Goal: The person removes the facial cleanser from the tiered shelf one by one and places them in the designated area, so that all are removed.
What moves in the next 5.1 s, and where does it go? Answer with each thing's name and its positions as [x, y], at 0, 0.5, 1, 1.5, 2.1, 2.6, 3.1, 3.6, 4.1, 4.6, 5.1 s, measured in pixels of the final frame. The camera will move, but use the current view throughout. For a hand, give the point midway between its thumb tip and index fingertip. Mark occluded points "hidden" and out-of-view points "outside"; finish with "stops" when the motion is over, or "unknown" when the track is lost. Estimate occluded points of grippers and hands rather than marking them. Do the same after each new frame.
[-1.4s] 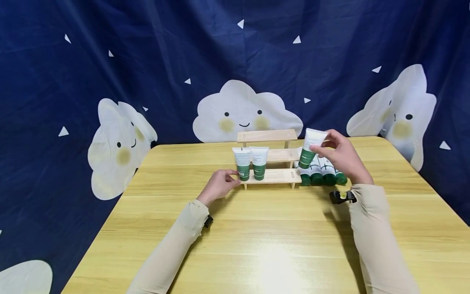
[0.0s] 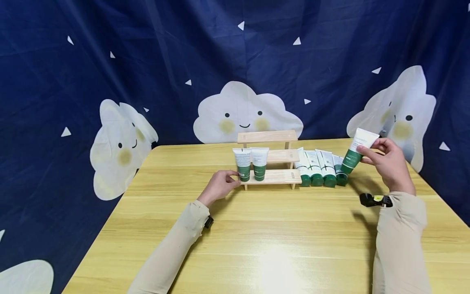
white and green facial cleanser tube: [358, 151] [364, 160] [362, 166] [356, 171] [355, 174] stops
right hand: [365, 148] [371, 156] [368, 160] [362, 164] [359, 166] [359, 167] [358, 157] [364, 135] [342, 123] [284, 141] [262, 159]

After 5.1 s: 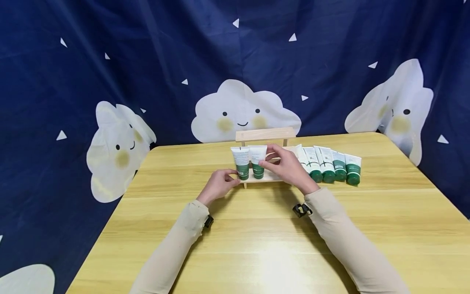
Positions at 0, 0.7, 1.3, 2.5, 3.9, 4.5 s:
white and green facial cleanser tube: [258, 162] [259, 162] [308, 135] [373, 152] [366, 175] [366, 174]
right hand: [260, 158] [262, 162] [310, 134] [381, 148] [376, 170] [368, 141]

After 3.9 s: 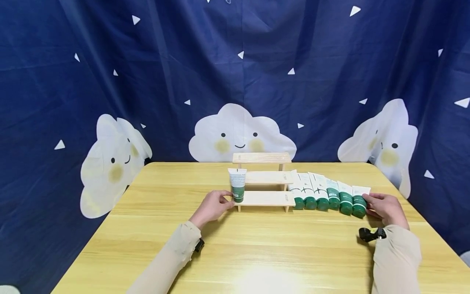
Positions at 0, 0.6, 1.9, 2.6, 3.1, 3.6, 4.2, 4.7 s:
white and green facial cleanser tube: [237, 185] [237, 185] [237, 185] [238, 184] [249, 176] [289, 157] [341, 149] [381, 164]
right hand: [368, 197] [361, 168] [243, 176] [238, 184] [250, 175] [291, 155] [350, 150] [388, 163]

